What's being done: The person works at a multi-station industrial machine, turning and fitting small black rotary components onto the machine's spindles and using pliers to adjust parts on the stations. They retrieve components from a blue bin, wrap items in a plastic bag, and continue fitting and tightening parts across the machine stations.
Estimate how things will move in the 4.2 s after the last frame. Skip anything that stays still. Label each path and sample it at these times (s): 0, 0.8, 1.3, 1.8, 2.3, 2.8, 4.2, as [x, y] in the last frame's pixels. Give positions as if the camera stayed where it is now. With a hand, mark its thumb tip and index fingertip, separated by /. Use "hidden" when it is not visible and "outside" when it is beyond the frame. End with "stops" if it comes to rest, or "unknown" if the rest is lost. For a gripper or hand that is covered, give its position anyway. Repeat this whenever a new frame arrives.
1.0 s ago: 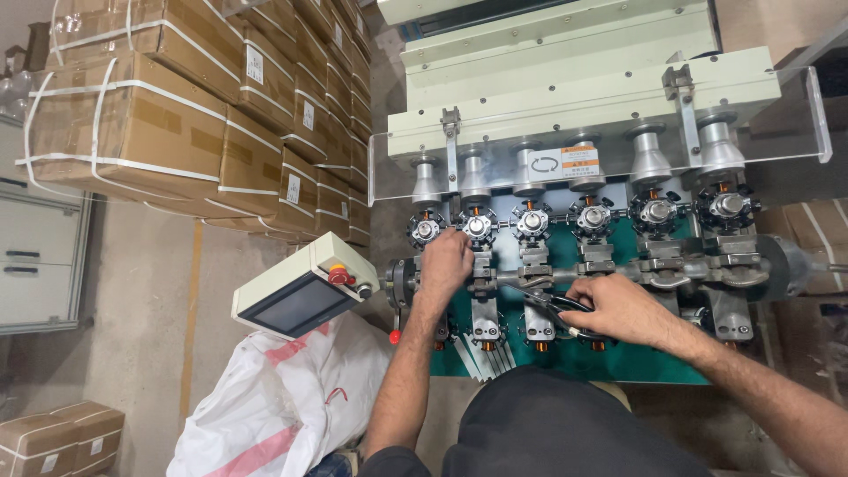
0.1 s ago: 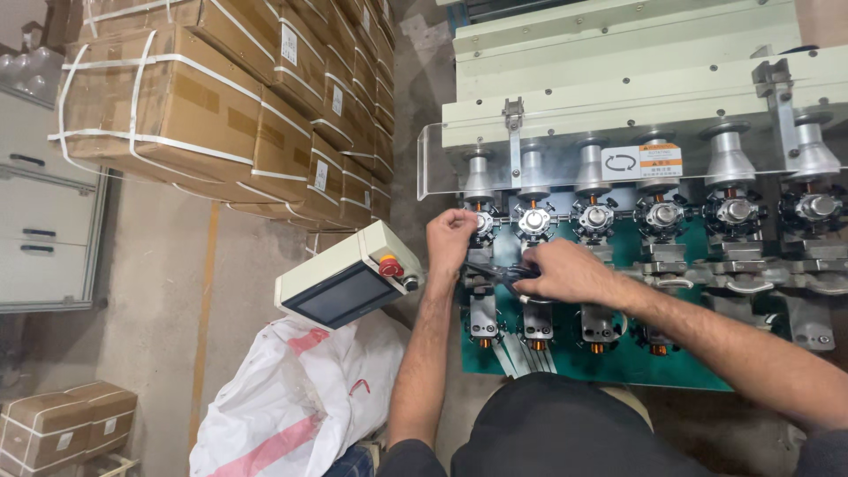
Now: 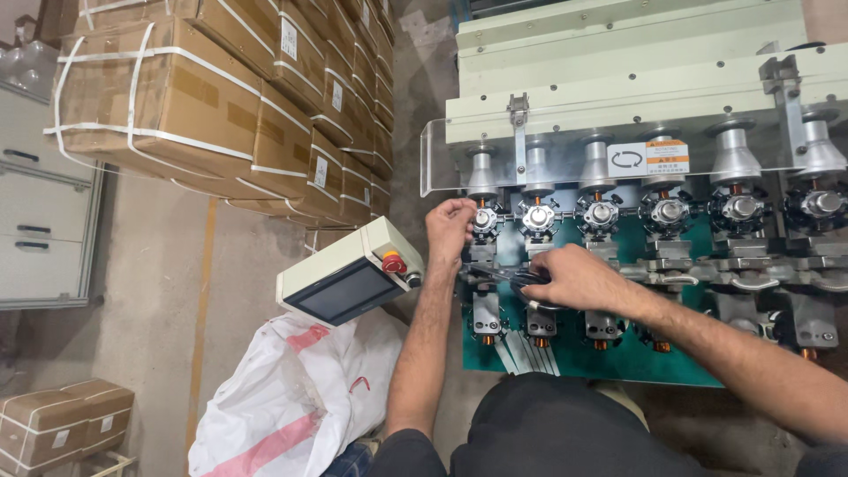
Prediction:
black-handled scissors: [511, 277] [699, 417] [683, 328] [685, 343] stops
black stator with copper coil: [486, 334] [486, 334] [486, 334] [487, 335] [537, 382] [570, 376] [607, 381]
left hand: [472, 209]/[473, 205] [464, 243]/[466, 231] [442, 334]/[442, 323] [465, 285]/[487, 290] [541, 393]/[543, 359] [573, 377]/[572, 351] [612, 375]/[606, 351]
right hand: [528, 294]/[542, 280] [709, 431]/[717, 418] [653, 359]/[659, 353] [502, 310]/[485, 312] [526, 348]/[535, 378] [617, 386]/[616, 375] [785, 218]/[795, 192]

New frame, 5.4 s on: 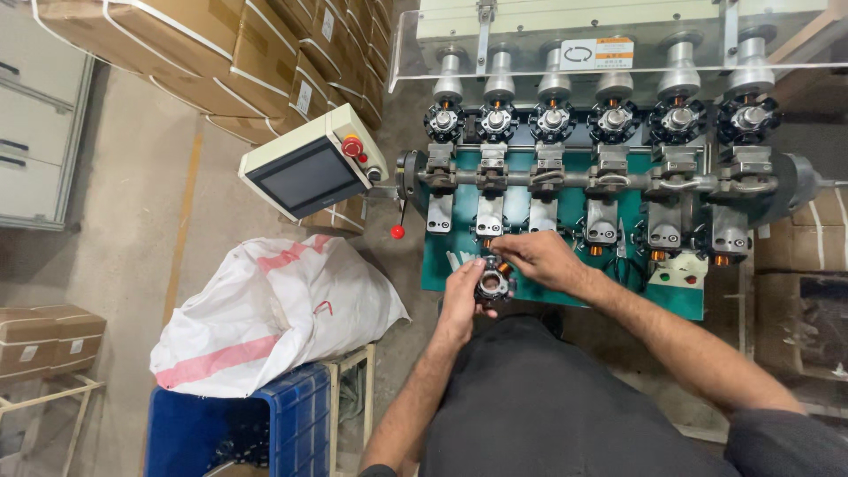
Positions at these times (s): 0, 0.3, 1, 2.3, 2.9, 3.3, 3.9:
black stator with copper coil: [493, 282] [482, 266] [461, 305] [506, 282] hidden hidden hidden
black stator with copper coil: [489, 237] [489, 237] [489, 237] [489, 237] [490, 243] [501, 266] hidden
black stator with copper coil: [543, 242] [543, 242] [543, 242] [543, 242] [543, 242] [543, 242] [491, 275]
left hand: [477, 258]/[496, 261] [488, 256]/[485, 241] [466, 314]/[460, 290] [486, 257]/[502, 263] [488, 214]/[496, 216] [503, 279]/[496, 257] [476, 248]/[501, 258]
right hand: [499, 258]/[488, 248] [500, 286]/[497, 279] [486, 276]/[484, 283] [510, 268]/[512, 270] [515, 220]/[491, 239] [507, 254]/[507, 272] [516, 271]/[510, 262]

